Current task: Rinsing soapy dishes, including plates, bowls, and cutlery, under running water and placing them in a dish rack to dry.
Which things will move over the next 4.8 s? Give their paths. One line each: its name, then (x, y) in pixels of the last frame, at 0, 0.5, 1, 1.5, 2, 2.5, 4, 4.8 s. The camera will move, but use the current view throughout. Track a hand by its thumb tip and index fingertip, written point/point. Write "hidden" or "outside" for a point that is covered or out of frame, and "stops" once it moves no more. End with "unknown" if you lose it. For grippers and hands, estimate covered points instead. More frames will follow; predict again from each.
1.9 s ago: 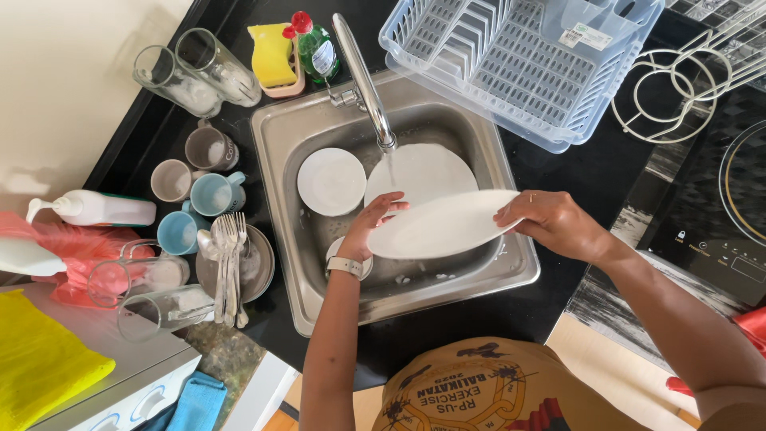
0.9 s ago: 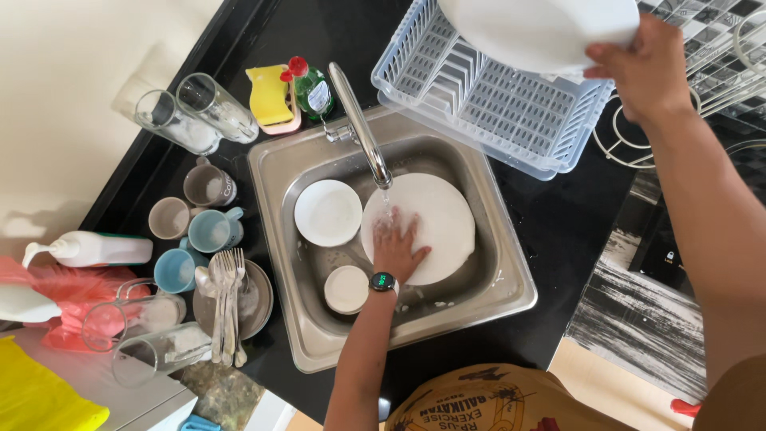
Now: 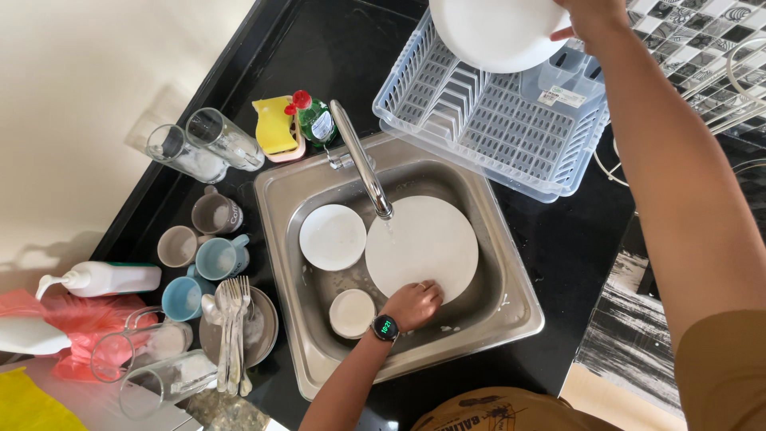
large white dinner plate: (500, 17) (498, 32) (495, 48) (492, 66) stops
large white dinner plate: (421, 249) (421, 249) (421, 249) (421, 250) (412, 264) (399, 252) (390, 246) (353, 269)
left hand: (437, 305)/(441, 295) (434, 305)/(435, 304) (436, 302)/(438, 302) (439, 305)/(438, 302) (440, 309)/(437, 304) (420, 262)/(423, 256) (356, 246)/(341, 241) (319, 274)/(307, 267)

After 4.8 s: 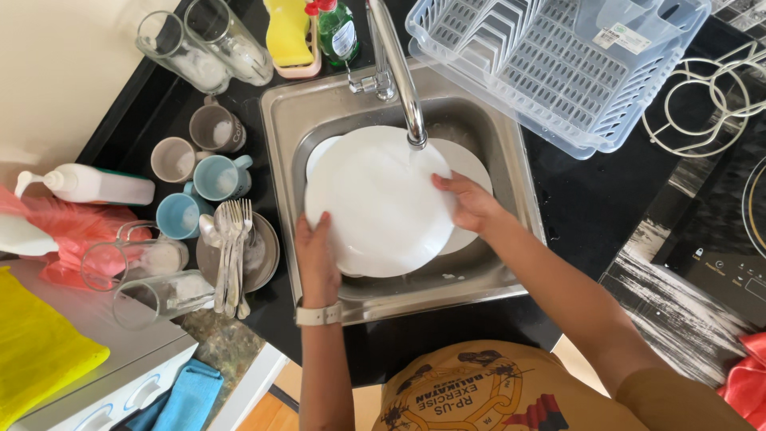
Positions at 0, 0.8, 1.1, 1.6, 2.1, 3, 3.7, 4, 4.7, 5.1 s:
large white dinner plate: (381, 201) (434, 203) (414, 214) (427, 201) (407, 183) (441, 193) (403, 215) (403, 206) (465, 199) (439, 236)
left hand: (329, 208)/(316, 200) (398, 177)/(391, 189) (374, 227)/(375, 215) (357, 211)/(389, 200) (345, 210)/(372, 193) (394, 208)/(388, 201) (348, 226)/(342, 212) (341, 226)/(337, 217) (373, 178)/(403, 190) (383, 203)/(400, 196)
right hand: (426, 178)/(419, 167) (449, 238)/(455, 221) (429, 271)/(417, 253) (365, 203)/(367, 158) (359, 218)/(352, 175) (481, 189)/(480, 167) (448, 209)/(447, 192) (448, 200)/(448, 180) (516, 214)/(518, 194) (488, 248)/(467, 254)

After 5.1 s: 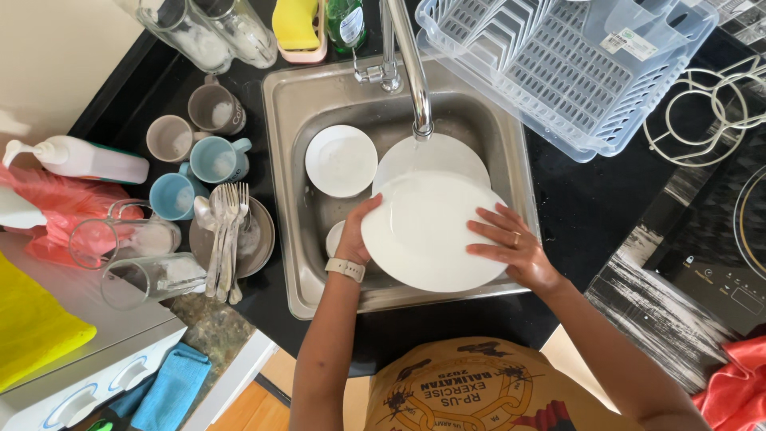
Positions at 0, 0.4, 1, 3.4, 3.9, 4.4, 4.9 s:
large white dinner plate: (436, 231) (399, 194) (461, 176) hidden outside stops
large white dinner plate: (432, 158) (432, 158) (432, 158) (444, 173) (454, 179) (432, 201) (424, 207)
left hand: (381, 195)/(399, 189) (340, 201)/(356, 187) (381, 173)/(403, 176) (435, 216)/(440, 211) (416, 215)/(421, 216) (391, 225)/(395, 224) (385, 220)/(382, 211)
right hand: (485, 245)/(463, 249) (474, 198)/(470, 155) (484, 182)/(504, 155) unknown

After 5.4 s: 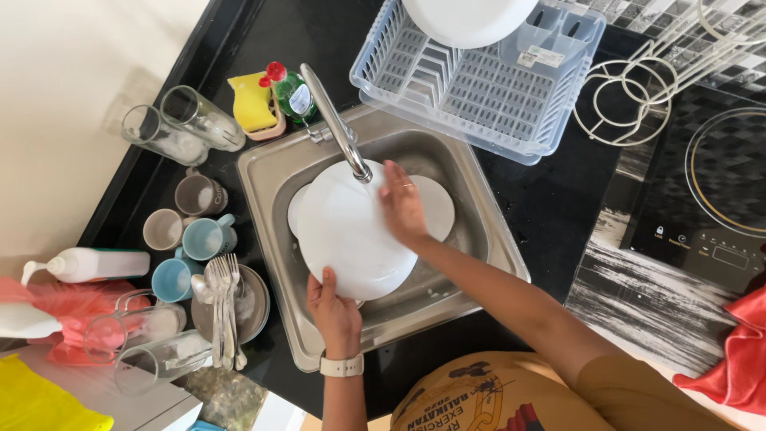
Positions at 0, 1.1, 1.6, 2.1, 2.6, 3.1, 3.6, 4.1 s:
large white dinner plate: (358, 230) (348, 231) (369, 257) (397, 216) (365, 247) (424, 221) (407, 266) (382, 223)
left hand: (323, 264)/(319, 254) (281, 243)/(299, 248) (296, 273)/(302, 270) (338, 231)/(336, 222) (313, 254)/(301, 249) (363, 227)/(372, 223) (344, 251)/(356, 234) (324, 251)/(326, 226)
right hand: (379, 189)/(382, 166) (413, 203)/(398, 220) (418, 232)/(396, 207) (442, 200)/(437, 162) (410, 223)/(405, 199) (462, 212)/(459, 185) (445, 293)/(422, 291) (440, 218)/(437, 187)

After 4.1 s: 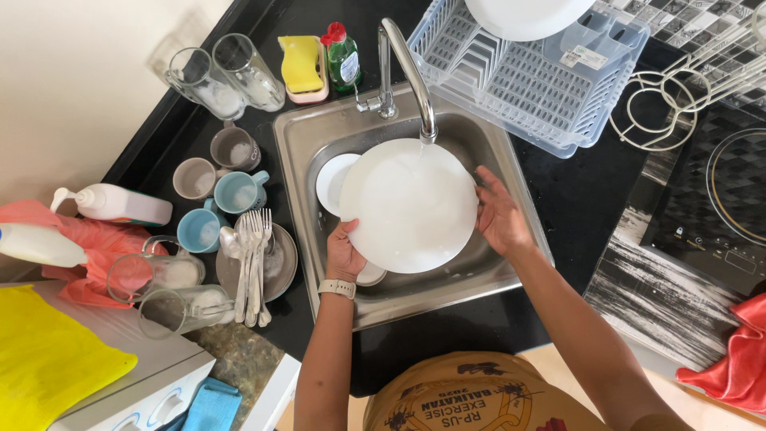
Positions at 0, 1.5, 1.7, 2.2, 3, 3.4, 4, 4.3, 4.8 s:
large white dinner plate: (408, 205) hidden hidden hidden (504, 4) stops
small white plate: (446, 183) (446, 183) (446, 183) (446, 183) (437, 199) (436, 199) (437, 197) (425, 188) (425, 197)
left hand: (359, 220)/(361, 196) (438, 236)/(441, 229) (440, 237)/(440, 231) (446, 231)/(444, 232) (437, 229)/(439, 226) (416, 218)/(400, 205) (415, 201)/(409, 196) (395, 194)/(389, 182) (385, 192)/(383, 185)

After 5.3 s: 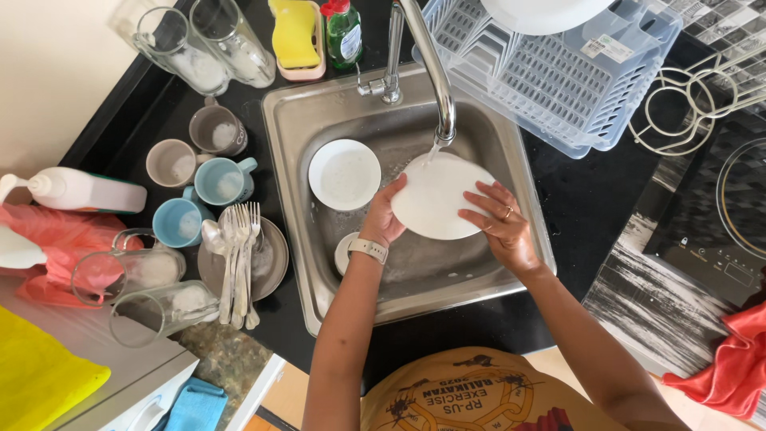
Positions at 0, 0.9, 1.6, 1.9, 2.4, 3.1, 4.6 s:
small white plate: (442, 196) (441, 188) (424, 192) (375, 219) (361, 243) (365, 252) (366, 249)
left hand: (406, 176)/(420, 167) (402, 173)/(404, 168) (381, 184)/(397, 174) (342, 214)/(340, 206) (319, 246)/(322, 240) (324, 255)/(326, 248) (323, 255)/(329, 244)
right hand: (472, 215)/(459, 212) (478, 200)/(482, 178) (399, 197)/(403, 157) (425, 184)/(433, 155) (430, 206)/(435, 174) (425, 228)/(422, 218) (429, 221)/(425, 211)

